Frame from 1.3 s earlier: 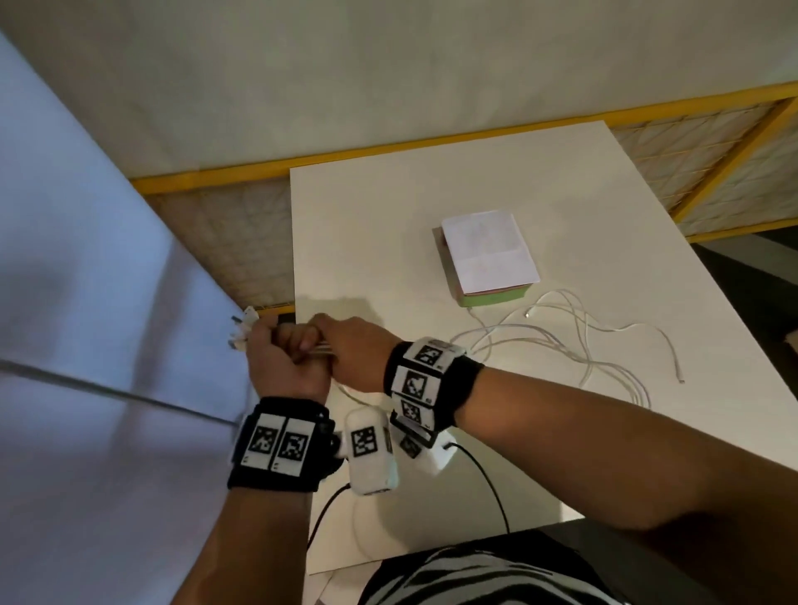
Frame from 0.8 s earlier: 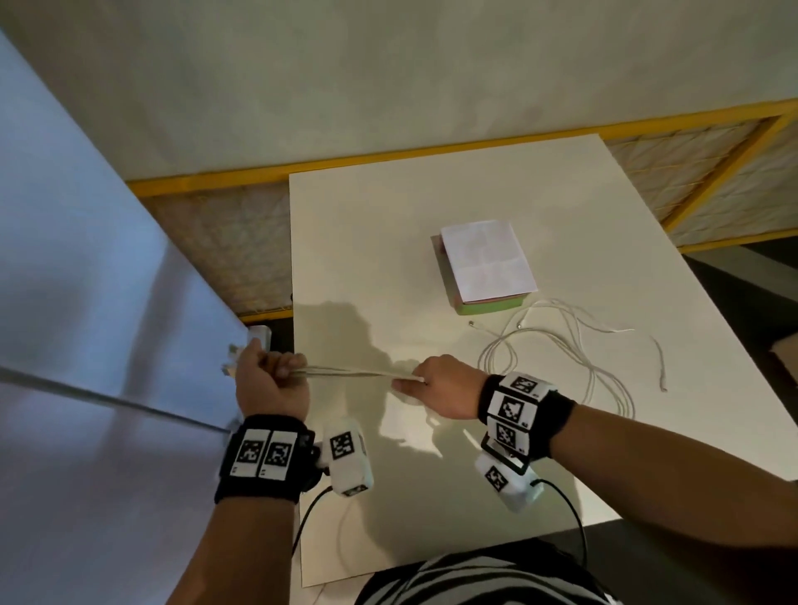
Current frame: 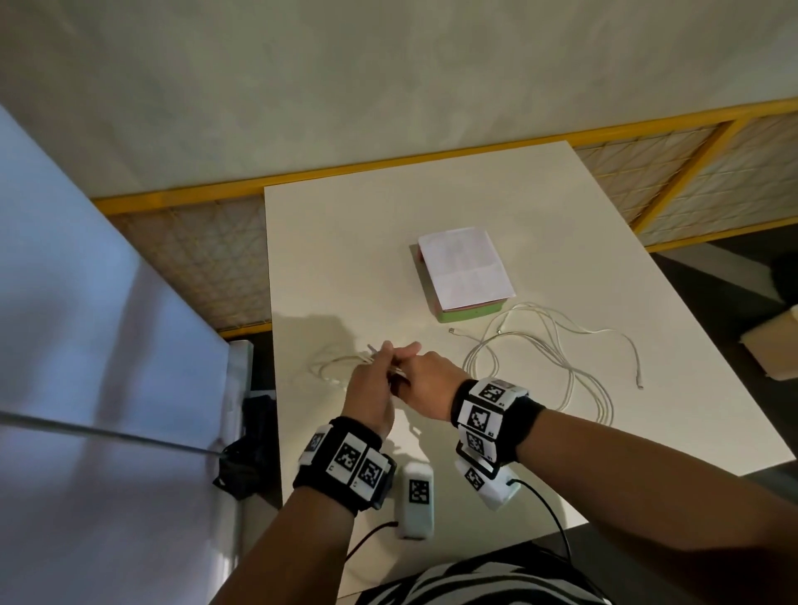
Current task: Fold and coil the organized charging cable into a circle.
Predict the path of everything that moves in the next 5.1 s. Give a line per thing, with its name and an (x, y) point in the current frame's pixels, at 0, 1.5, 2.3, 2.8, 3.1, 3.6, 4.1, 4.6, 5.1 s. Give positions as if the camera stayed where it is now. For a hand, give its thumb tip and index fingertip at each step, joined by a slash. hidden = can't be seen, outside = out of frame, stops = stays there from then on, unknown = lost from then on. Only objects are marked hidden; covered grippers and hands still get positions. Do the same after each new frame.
bundle of white charging cables: (399, 369) (466, 329) (458, 352) (446, 355) (440, 342) (432, 325) (451, 354) (444, 360) (420, 328)
left hand: (389, 346)/(419, 351) (366, 348)/(381, 378) (453, 328)/(469, 344) (349, 306)/(359, 313) (346, 291)/(373, 301) (482, 322)/(506, 331) (400, 292)/(415, 322) (394, 306)/(396, 333) (425, 308)/(430, 343)
right hand: (387, 375)/(391, 370) (509, 337)/(524, 350) (461, 351)/(472, 355) (507, 369)/(515, 383) (510, 357)/(525, 379) (478, 347)/(486, 353) (503, 372)/(525, 392) (542, 395)/(554, 399) (466, 384)/(449, 334)

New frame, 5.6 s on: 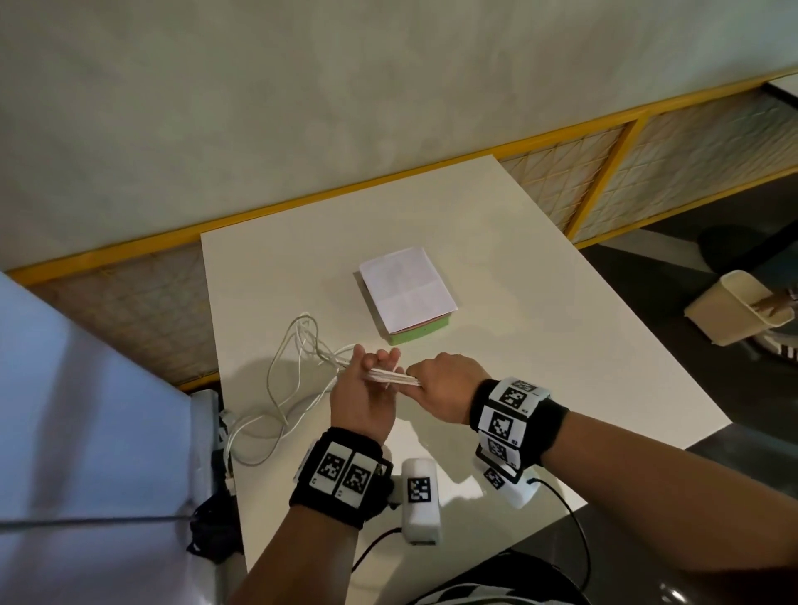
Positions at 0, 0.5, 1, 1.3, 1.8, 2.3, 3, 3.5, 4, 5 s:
bundle of white charging cables: (368, 372) (398, 375) (411, 387) (398, 388) (379, 420) (409, 414) (411, 422) (377, 414) (374, 394) (382, 372)
left hand: (358, 346)/(367, 365) (312, 345)/(311, 361) (281, 364)/(277, 383) (287, 366)/(282, 389) (321, 388)/(312, 419) (244, 424)/(236, 447) (253, 395)/(250, 418) (285, 380)/(279, 409) (287, 380)/(295, 392) (411, 395)/(398, 395)
right hand: (392, 380)/(419, 387) (451, 379)/(467, 390) (519, 381)/(531, 389) (493, 419)/(470, 344) (371, 430)/(395, 428) (471, 396)/(493, 403) (457, 447)/(436, 360) (341, 422)/(371, 430) (365, 398)/(396, 417) (398, 345)/(421, 351)

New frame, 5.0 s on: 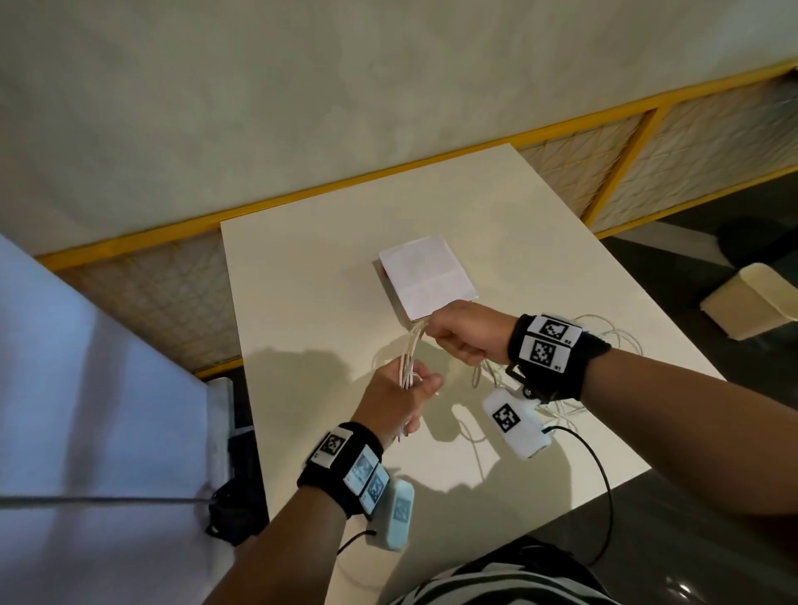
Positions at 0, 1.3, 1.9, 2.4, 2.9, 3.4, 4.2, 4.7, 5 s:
bundle of white charging cables: (410, 355) (411, 357) (411, 355) (400, 361) (379, 365) (404, 381) (417, 376) (413, 373) (415, 369)
left hand: (439, 379)/(425, 379) (434, 360)/(427, 389) (426, 352)/(432, 369) (424, 357)/(413, 372) (407, 372)/(384, 376) (432, 414)/(400, 408) (464, 400)/(444, 398) (435, 397)/(436, 402) (444, 386)/(445, 399)
right hand: (426, 329)/(452, 335) (411, 308)/(424, 325) (413, 293)/(412, 324) (416, 436)/(404, 418) (448, 410)/(471, 410) (434, 361)/(418, 332) (427, 351)/(411, 345) (413, 346)/(391, 336) (413, 338)/(394, 332)

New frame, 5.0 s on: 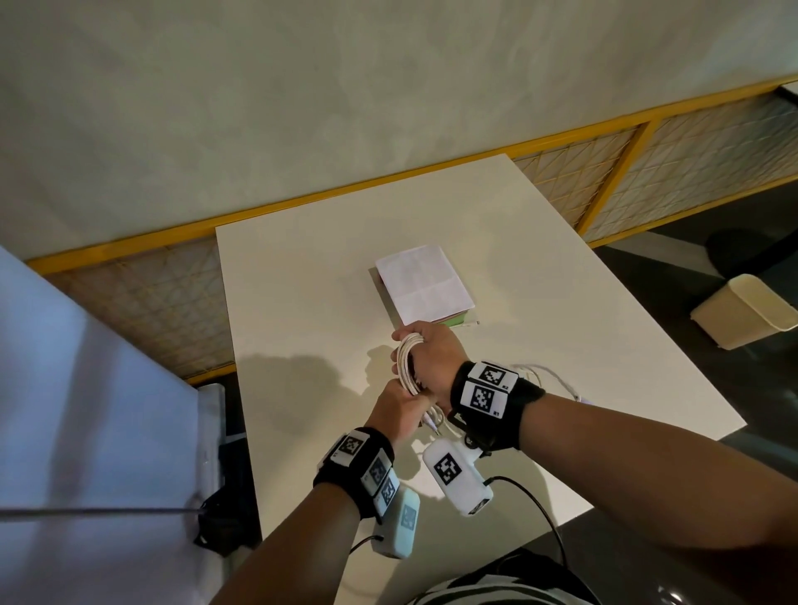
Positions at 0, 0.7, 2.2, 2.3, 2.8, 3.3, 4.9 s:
bundle of white charging cables: (411, 379) (390, 369) (411, 388) (412, 392) (416, 398) (411, 391) (396, 376)
left hand: (441, 397)/(442, 410) (410, 348)/(419, 366) (431, 406)/(419, 424) (432, 407)/(417, 425) (450, 405)/(440, 398) (433, 423)/(433, 415) (407, 392)/(416, 391)
right hand: (410, 348)/(391, 341) (394, 419)/(387, 362) (429, 360)/(413, 330) (428, 361)/(410, 325) (425, 372)/(409, 360) (409, 366)/(393, 356) (388, 367)/(397, 373)

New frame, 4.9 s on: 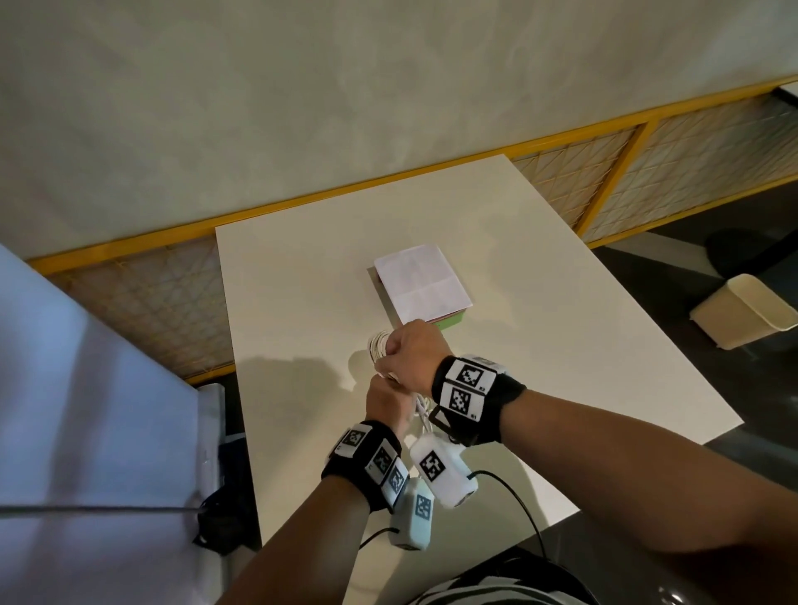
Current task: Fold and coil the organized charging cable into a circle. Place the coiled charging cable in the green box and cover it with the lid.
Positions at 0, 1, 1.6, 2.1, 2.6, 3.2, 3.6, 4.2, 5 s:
bundle of white charging cables: (394, 374) (353, 364) (401, 399) (407, 401) (409, 388) (407, 383) (398, 384) (357, 387) (356, 400)
green box drawer: (446, 322) (446, 322) (446, 322) (446, 322) (446, 322) (446, 322) (446, 322) (446, 322) (451, 283)
left hand: (405, 390)/(414, 389) (381, 350)/(368, 366) (436, 411)/(404, 419) (426, 412)/(415, 426) (437, 407)/(441, 406) (436, 395)/(431, 399) (420, 384)/(414, 389) (375, 380)/(369, 401) (372, 396)/(365, 417)
right hand: (386, 365)/(395, 371) (438, 416)/(454, 422) (416, 384)/(408, 359) (421, 376)/(404, 337) (420, 362)/(397, 351) (410, 351)/(389, 334) (393, 370)/(380, 330) (452, 365)/(446, 335) (453, 348)/(445, 332)

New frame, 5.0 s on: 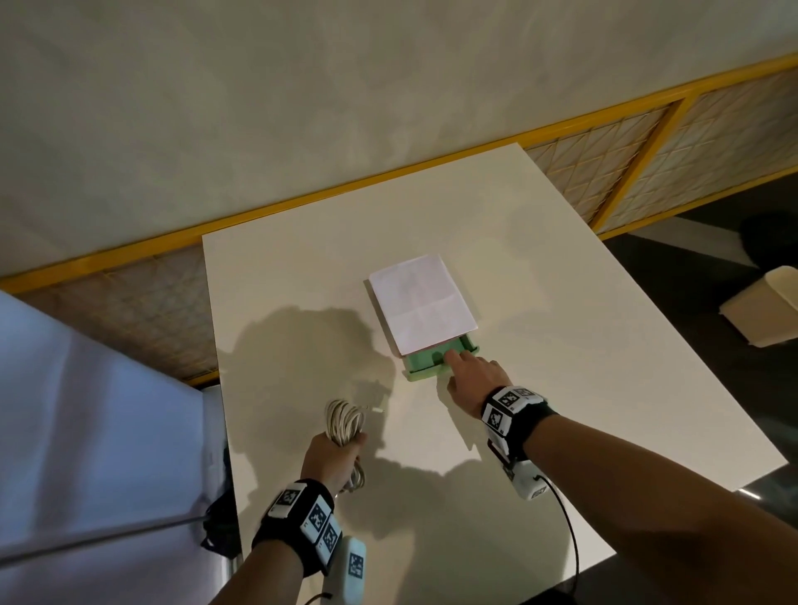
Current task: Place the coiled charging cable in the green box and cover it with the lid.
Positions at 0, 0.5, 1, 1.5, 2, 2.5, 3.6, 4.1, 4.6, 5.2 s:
bundle of white charging cables: (347, 439) (367, 437) (379, 434) (415, 390) (437, 388) (443, 376) (452, 376) (443, 371) (438, 366) (431, 361)
green box drawer: (439, 357) (454, 385) (459, 398) (467, 383) (467, 383) (467, 383) (467, 383) (467, 383) (449, 365) (447, 359)
left hand: (364, 433)/(356, 460) (388, 433)/(378, 455) (401, 430)/(396, 448) (436, 381)/(450, 396) (453, 376)/(472, 400) (451, 362)/(474, 377) (406, 363)/(397, 347) (401, 350)/(397, 342) stops
right hand: (455, 378)/(447, 359) (483, 423)/(477, 404) (474, 435)/(471, 419) (420, 426)/(429, 384) (436, 422)/(450, 392) (443, 418)/(459, 361) (462, 400)/(473, 371) (455, 386)/(468, 356) (429, 380)/(456, 347) (436, 365)/(448, 338)

